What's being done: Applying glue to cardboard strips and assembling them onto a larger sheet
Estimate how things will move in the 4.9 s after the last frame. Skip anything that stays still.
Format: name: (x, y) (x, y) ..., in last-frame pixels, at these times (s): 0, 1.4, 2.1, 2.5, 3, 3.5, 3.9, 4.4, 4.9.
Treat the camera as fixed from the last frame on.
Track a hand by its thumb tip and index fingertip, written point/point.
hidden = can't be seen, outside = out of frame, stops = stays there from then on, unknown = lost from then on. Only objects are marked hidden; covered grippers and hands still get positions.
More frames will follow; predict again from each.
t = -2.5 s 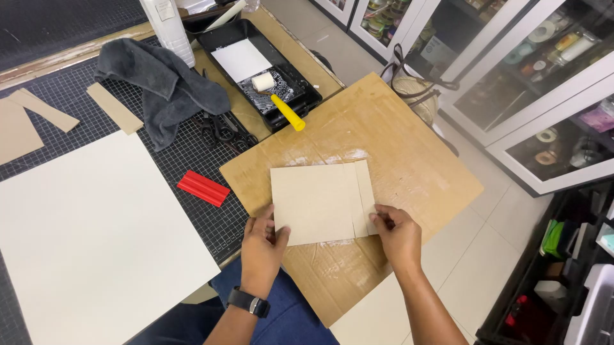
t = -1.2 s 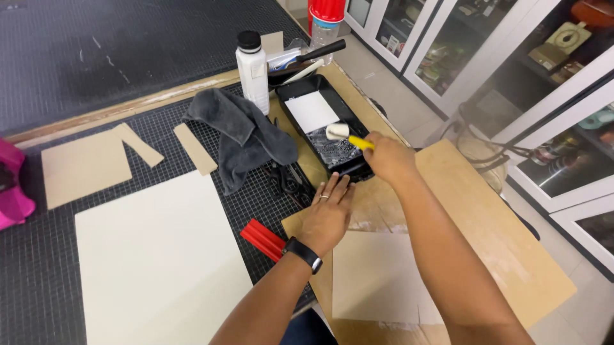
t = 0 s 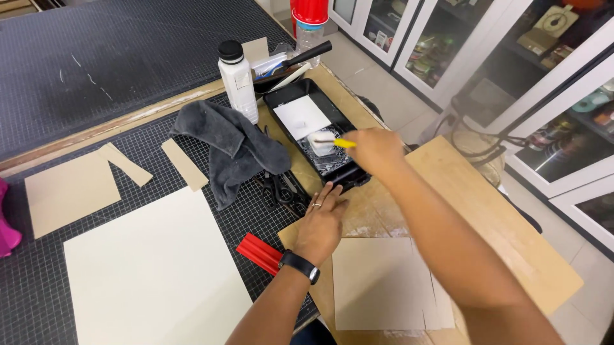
small paint roller with yellow handle: (341, 143) (337, 146) (431, 306) (421, 326) (433, 339) (421, 331) (406, 328) (389, 279) (371, 313)
left hand: (339, 219)/(347, 204) (334, 217)/(347, 198) outside (339, 328)/(337, 339) (340, 328)/(341, 340) (341, 329)/(341, 341) (341, 329)/(338, 344) (349, 341)/(347, 332) outside/(344, 341)
right hand: (350, 151)/(344, 142) (345, 158)/(340, 146) (446, 336)/(445, 306) outside/(434, 323) outside/(447, 333) outside/(428, 321) outside/(421, 324) (399, 296)/(400, 272) (388, 336)/(386, 313)

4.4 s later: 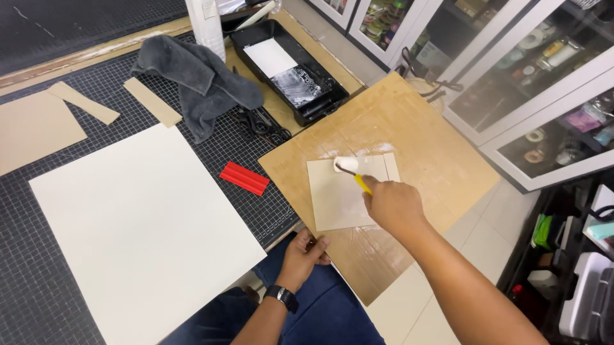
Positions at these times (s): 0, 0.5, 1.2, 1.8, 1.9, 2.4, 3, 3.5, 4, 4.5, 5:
small paint roller with yellow handle: (359, 179) (347, 203) (330, 183) (330, 214) (322, 175) (340, 183) (366, 200) (374, 171) (382, 174) (398, 189) (412, 211)
right hand: (367, 195)/(366, 179) (360, 223)/(357, 209) (341, 203)/(341, 192) (349, 230)/(343, 220) (335, 193)/(333, 176) (355, 201)/(351, 185) (381, 212)/(376, 205) (382, 189)/(380, 172) (391, 191)/(394, 189) (414, 210)/(413, 210) (430, 228)/(424, 218)

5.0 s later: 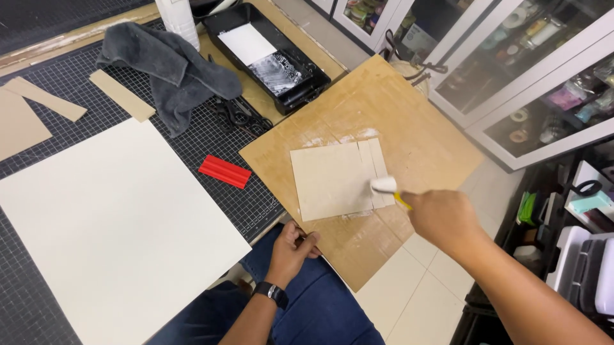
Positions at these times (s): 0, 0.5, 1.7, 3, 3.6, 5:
small paint roller with yellow handle: (397, 196) (404, 196) (427, 215) (361, 126) (348, 140) (342, 205)
right hand: (416, 212)/(410, 203) (428, 207)/(416, 202) (444, 231)/(438, 212) (379, 138)/(369, 124) (373, 142)/(353, 134) (370, 208)/(351, 205)

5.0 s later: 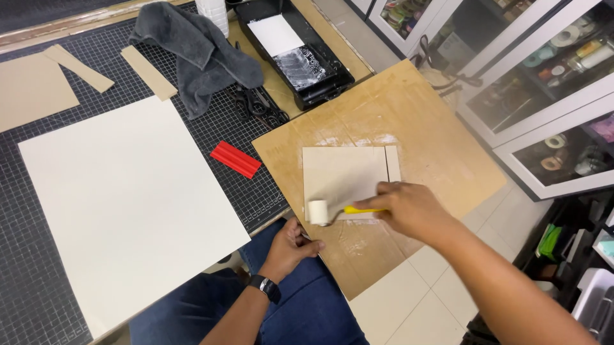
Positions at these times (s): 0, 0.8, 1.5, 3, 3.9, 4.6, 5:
small paint roller with yellow handle: (348, 210) (413, 216) (384, 213) (331, 206) (399, 181) (404, 183) (405, 165)
right hand: (377, 217)/(358, 210) (445, 227)/(422, 211) (398, 238)/(395, 211) (338, 227)/(338, 203) (409, 202)/(406, 180) (416, 197)/(409, 180) (414, 184)/(411, 167)

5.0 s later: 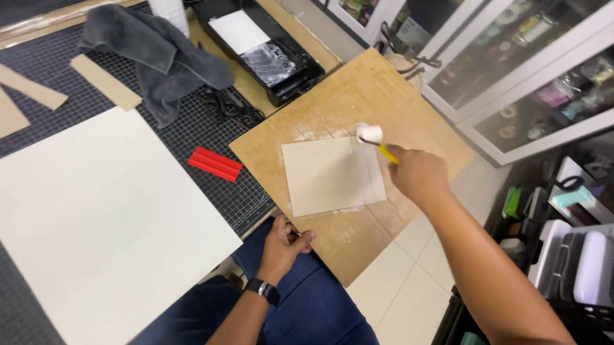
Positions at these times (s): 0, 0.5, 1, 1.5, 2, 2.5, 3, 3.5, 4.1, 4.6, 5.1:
small paint roller with yellow handle: (383, 149) (396, 201) (377, 148) (401, 212) (412, 208) (398, 203) (372, 148) (271, 88) stops
narrow cardboard strip: (375, 170) (375, 170) (375, 170) (375, 159) (371, 152) (371, 152) (371, 152) (371, 152) (369, 147) (372, 149) (374, 138)
left hand: (314, 234)/(299, 215) (313, 233)/(298, 217) (313, 234)/(299, 218) (313, 234)/(301, 218) (314, 234)/(299, 216) (314, 234)/(299, 218) (306, 231)/(300, 217) (304, 233)/(295, 214) (349, 156)/(351, 146) (352, 123)/(360, 101) (346, 121)/(353, 91)
right hand: (394, 166)/(389, 151) (410, 222)/(403, 203) (386, 169)/(382, 151) (415, 234)/(410, 208) (430, 226)/(421, 208) (415, 224)/(407, 208) (389, 167)/(381, 144) (275, 106)/(277, 85) (374, 181)/(386, 178) (406, 171)/(410, 164) (422, 148)/(424, 145)

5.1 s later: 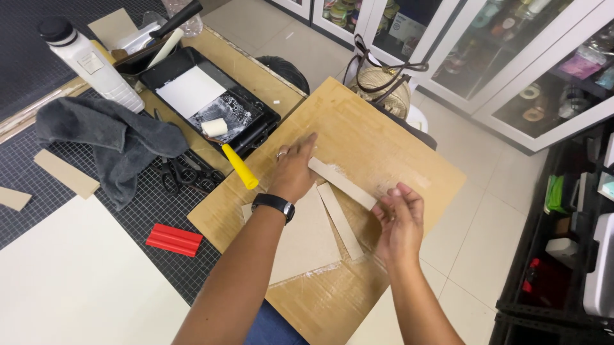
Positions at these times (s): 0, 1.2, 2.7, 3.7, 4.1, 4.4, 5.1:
narrow cardboard strip: (343, 184) (172, 325) outside outside outside outside outside
left hand: (312, 168)/(315, 135) outside outside outside outside outside outside
right hand: (396, 192)/(400, 186) outside/(182, 329) outside outside outside outside (149, 333)/(149, 325)

